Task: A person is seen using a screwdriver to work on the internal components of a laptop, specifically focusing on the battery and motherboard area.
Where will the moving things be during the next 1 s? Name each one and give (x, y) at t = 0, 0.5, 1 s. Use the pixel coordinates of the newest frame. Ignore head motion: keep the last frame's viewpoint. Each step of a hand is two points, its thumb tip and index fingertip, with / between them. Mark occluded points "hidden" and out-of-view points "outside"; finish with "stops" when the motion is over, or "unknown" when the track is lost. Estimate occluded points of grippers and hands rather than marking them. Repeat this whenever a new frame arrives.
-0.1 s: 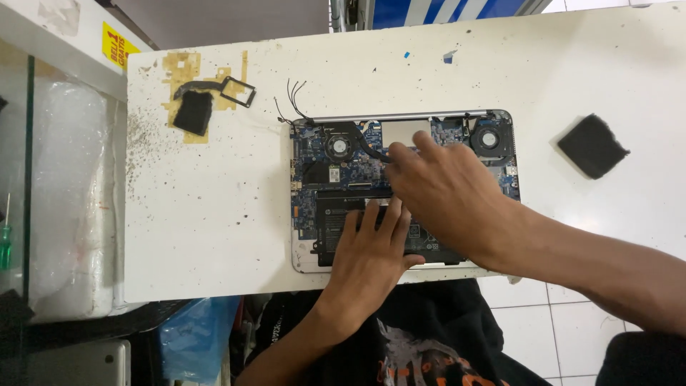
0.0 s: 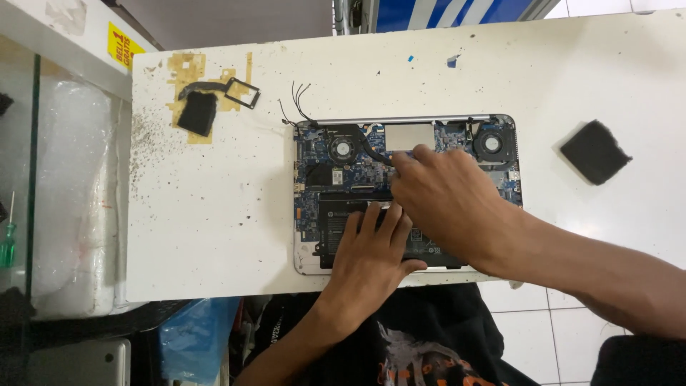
left hand: (425, 266)/(404, 218) (434, 270)/(411, 208) (437, 268)/(414, 198)
right hand: (422, 188)/(424, 203) (413, 177)/(419, 188) (492, 123)/(491, 115)

